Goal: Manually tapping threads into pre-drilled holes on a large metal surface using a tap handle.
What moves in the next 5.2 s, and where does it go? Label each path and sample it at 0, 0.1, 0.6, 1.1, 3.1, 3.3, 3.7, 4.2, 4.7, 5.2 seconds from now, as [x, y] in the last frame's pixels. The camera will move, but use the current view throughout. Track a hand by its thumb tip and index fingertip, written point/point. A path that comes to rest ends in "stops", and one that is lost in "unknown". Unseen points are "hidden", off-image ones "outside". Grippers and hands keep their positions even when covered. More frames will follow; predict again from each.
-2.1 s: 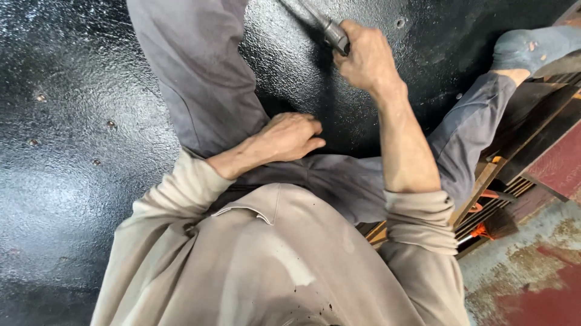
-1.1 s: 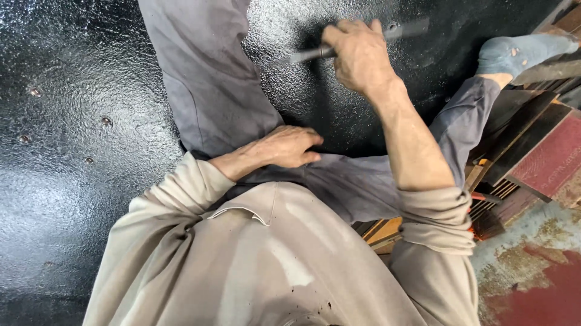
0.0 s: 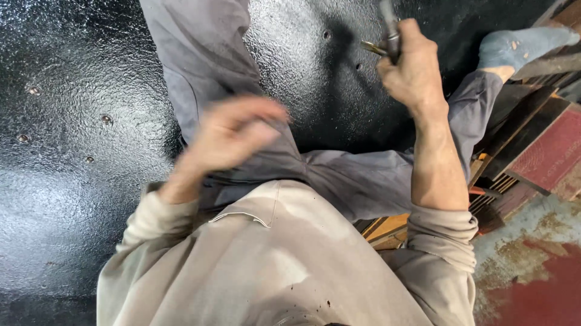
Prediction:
metal tap wrench with tap: [394, 45] [407, 46] outside hidden outside outside outside outside outside outside
left hand: [273, 134]/[279, 117] [103, 71]/[105, 50] [82, 68]/[22, 63] [84, 63]/[35, 65] outside outside unknown
right hand: [388, 58]/[390, 37] [395, 57]/[402, 36] outside unknown

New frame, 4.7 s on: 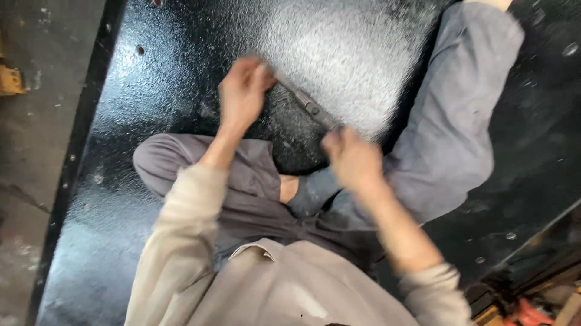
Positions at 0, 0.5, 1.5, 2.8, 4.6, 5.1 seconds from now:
left hand: [270, 72]/[264, 61] [280, 178]/[282, 155] [243, 123]/[257, 117] [289, 38]/[278, 17] unknown
right hand: [323, 141]/[339, 130] [311, 103]/[314, 77] [327, 118]/[347, 105] [312, 154]/[336, 147] [302, 201]/[299, 196] [298, 213]/[294, 204]

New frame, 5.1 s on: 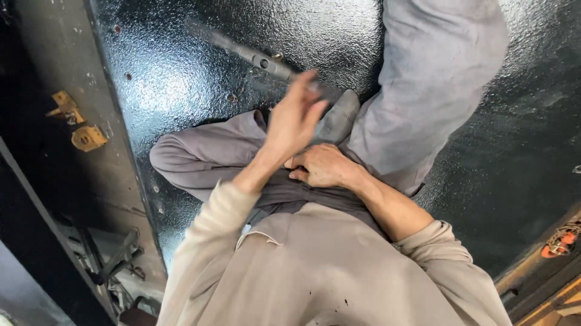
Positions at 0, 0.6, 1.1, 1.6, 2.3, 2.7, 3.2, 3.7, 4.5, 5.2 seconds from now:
metal tap wrench with tap: [263, 62] [264, 64] [264, 80] [262, 67] [270, 66] [261, 58] [254, 66] [237, 91] [245, 123] [256, 105]
left hand: [316, 97]/[305, 67] [283, 110]/[271, 115] [287, 33]/[281, 20] [345, 100]/[339, 78] [278, 74]/[270, 47] [273, 70]/[264, 65] [272, 77]/[266, 67] [247, 85]/[240, 87] [262, 124]/[262, 115] [267, 108]/[254, 96]
right hand: [293, 177]/[291, 169] [296, 175]/[297, 166] [297, 171]/[298, 157] [293, 173]/[291, 159] [293, 157]/[295, 142] [291, 157]/[291, 142] [293, 158]/[293, 142] [288, 155]/[288, 139] [274, 124]/[274, 114] [277, 141]/[275, 126]

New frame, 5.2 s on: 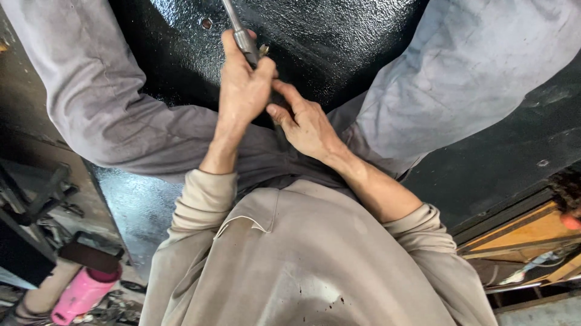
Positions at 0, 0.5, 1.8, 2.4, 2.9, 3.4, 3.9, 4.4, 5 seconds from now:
metal tap wrench with tap: [249, 50] [261, 62] [243, 67] [252, 68] [261, 50] [258, 67] [242, 70] [254, 65] [254, 68]
left hand: [263, 57]/[246, 35] [259, 66]/[258, 48] [206, 38]/[178, 10] [213, 29]/[210, 19] [267, 32]/[250, 13] [276, 68]/[293, 42] [263, 60]/[212, 39] [252, 71]/[260, 36] [236, 48]/[198, 25]
right hand: [274, 105]/[272, 83] [298, 61]/[290, 35] [291, 102]/[297, 95] [294, 99]/[297, 94] [271, 121]/[274, 118] [301, 54]/[311, 44] [285, 112]/[299, 111] [293, 45]/[288, 26] [284, 107]/[298, 106]

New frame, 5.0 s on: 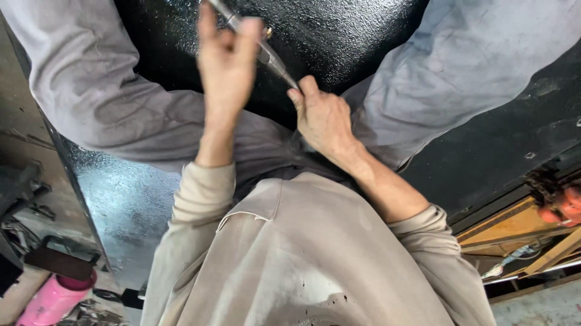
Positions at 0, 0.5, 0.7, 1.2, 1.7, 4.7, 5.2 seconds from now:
left hand: [244, 29]/[204, 3] [270, 49]/[290, 23] [254, 50]/outside [352, 114]/[355, 86] [197, 23]/[196, 22] [345, 3]/[327, 2] unknown

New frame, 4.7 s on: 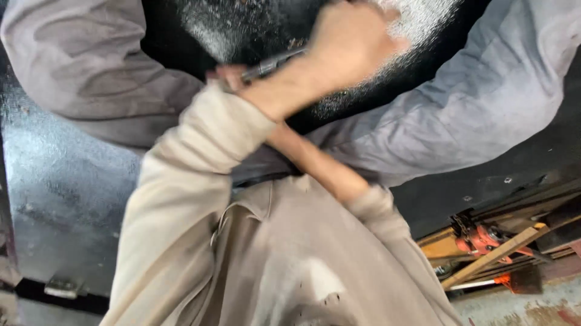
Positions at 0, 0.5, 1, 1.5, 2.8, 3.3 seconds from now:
right hand: [238, 80]/[231, 75] [288, 116]/[289, 118] unknown

